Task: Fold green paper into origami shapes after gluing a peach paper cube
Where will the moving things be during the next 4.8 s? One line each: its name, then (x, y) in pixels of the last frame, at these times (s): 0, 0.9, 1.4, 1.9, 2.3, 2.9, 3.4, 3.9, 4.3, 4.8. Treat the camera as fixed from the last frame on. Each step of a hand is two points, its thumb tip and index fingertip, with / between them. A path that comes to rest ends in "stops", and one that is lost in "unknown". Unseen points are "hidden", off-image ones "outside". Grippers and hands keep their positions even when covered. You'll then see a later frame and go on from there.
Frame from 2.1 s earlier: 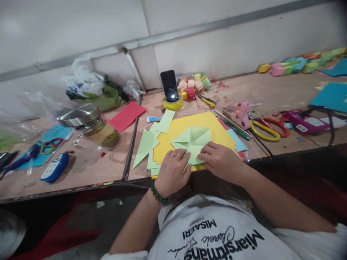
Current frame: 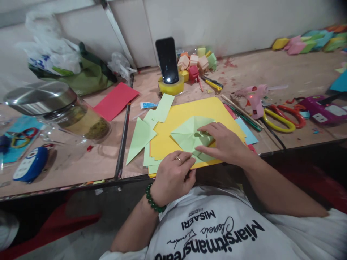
light green origami paper: (191, 135) (194, 137) (194, 133) (196, 134) (197, 130) (198, 136) stops
left hand: (193, 168)/(198, 163) (192, 168)/(195, 168) (199, 159)/(197, 162) (198, 156)/(195, 157) (194, 151)/(195, 154) (192, 156)/(197, 149) (195, 165)/(201, 163) (193, 164)/(204, 157) (194, 164)/(203, 160) (195, 165)/(203, 162)
right hand: (196, 146)/(197, 133) (219, 131)/(216, 124) (214, 146)/(202, 150) (228, 139)/(215, 139) (225, 134)/(213, 128) (214, 152)/(205, 154) (207, 142)/(209, 143) (202, 138)/(206, 141) (202, 137)/(206, 140) (202, 138)/(206, 137)

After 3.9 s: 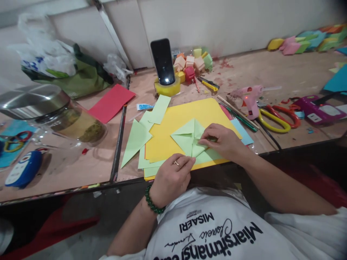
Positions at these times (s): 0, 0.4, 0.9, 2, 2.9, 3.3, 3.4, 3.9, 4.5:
left hand: (189, 167)/(200, 159) (190, 167)/(199, 162) (191, 168)/(199, 164) (191, 167)/(198, 167) (199, 166)/(199, 159) (202, 158)/(201, 150) (202, 157)/(201, 150) (200, 159)/(199, 154) (202, 170)/(200, 162)
right hand: (198, 140)/(203, 142) (198, 139)/(203, 142) (198, 140)/(202, 138) (215, 141)/(208, 129) (218, 137)/(209, 123) (223, 136)/(211, 137) (221, 139)/(209, 144) (224, 138)/(214, 145) (225, 145)/(212, 146)

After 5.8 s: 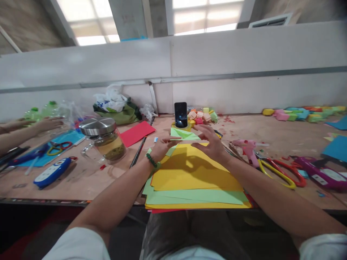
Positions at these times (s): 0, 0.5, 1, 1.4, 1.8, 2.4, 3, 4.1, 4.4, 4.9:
light green origami paper: (184, 135) (186, 136) (188, 140) (188, 140) (187, 141) (186, 140) (187, 141) (183, 145) (184, 148) (184, 149)
left hand: (181, 142)/(182, 139) (185, 143)/(186, 142) (184, 141)/(183, 145) (186, 142)/(183, 138) (186, 144)/(184, 142) (185, 143)/(183, 143) (185, 143)/(184, 145) (174, 136)/(180, 143) (180, 146)/(179, 146) (181, 147)/(180, 146)
right hand: (192, 143)/(192, 130) (193, 146)/(190, 130) (190, 144)/(190, 141) (190, 144)/(193, 136) (190, 143)/(191, 142) (188, 144)/(190, 146) (190, 146)/(190, 143) (191, 151)/(187, 148) (191, 153)/(186, 151) (193, 155)/(186, 154)

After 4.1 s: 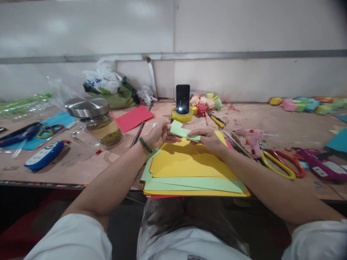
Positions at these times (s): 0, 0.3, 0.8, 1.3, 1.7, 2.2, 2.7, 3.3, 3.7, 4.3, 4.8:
light green origami paper: (184, 132) (185, 136) (185, 136) (189, 134) (192, 134) (192, 136) (192, 141) (193, 145) (193, 149) (194, 152) (201, 139)
left hand: (175, 123)/(181, 130) (181, 133)/(180, 133) (182, 134)/(180, 133) (192, 140)/(187, 128) (192, 135)/(189, 136) (190, 135)/(192, 139) (191, 138)/(195, 142) (190, 140)/(194, 144) (192, 141)/(193, 146) (194, 143)/(192, 151) (192, 147)/(191, 154)
right hand: (192, 139)/(189, 136) (193, 140)/(187, 139) (194, 143)/(187, 141) (187, 146)/(187, 145) (187, 143)/(188, 143) (188, 141)/(186, 136) (193, 137)/(196, 141) (190, 140)/(192, 141) (192, 138)/(193, 142) (190, 135)/(193, 140) (201, 122)/(204, 125)

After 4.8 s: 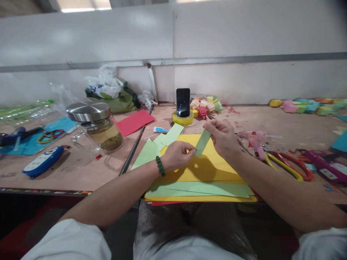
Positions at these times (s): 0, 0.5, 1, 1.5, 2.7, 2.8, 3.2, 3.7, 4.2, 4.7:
light green origami paper: (203, 142) (184, 130) (182, 136) (181, 134) (188, 140) (188, 140) (189, 142) (190, 145) (192, 150) (191, 151)
left hand: (194, 150)/(193, 157) (178, 125)/(174, 128) (191, 133)/(189, 134) (195, 136)/(190, 140) (199, 144)/(193, 147) (200, 144)/(193, 147) (198, 142)/(195, 147) (200, 143)/(196, 150) (197, 140)/(196, 145) (198, 137)/(194, 146)
right hand: (203, 124)/(206, 128) (195, 135)/(201, 138) (189, 149)/(193, 151) (189, 149)/(192, 152) (193, 140)/(196, 143) (193, 140)/(196, 144) (195, 138)/(198, 138) (195, 140)/(198, 133) (196, 139)/(202, 134) (197, 135)/(204, 131)

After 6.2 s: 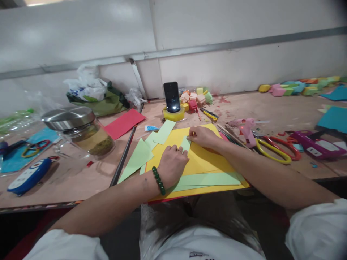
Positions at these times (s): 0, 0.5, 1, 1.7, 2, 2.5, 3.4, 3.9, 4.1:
light green origami paper: (185, 145) (184, 149) (186, 147) (186, 147) (185, 154) (184, 146) (186, 144) (181, 146) (180, 147)
left hand: (187, 158)/(183, 157) (185, 164)/(183, 163) (183, 167)/(184, 169) (187, 168)/(184, 171) (191, 173)/(185, 174) (188, 173)/(185, 173) (184, 156)/(185, 149) (173, 151)/(178, 142) (173, 151)/(178, 141)
right hand: (189, 137)/(190, 137) (182, 145)/(186, 142) (182, 143)/(190, 137) (182, 140)/(188, 135) (180, 151)/(184, 146) (181, 138)/(188, 133) (188, 140)/(189, 134) (186, 141)/(187, 132) (183, 139)/(186, 131)

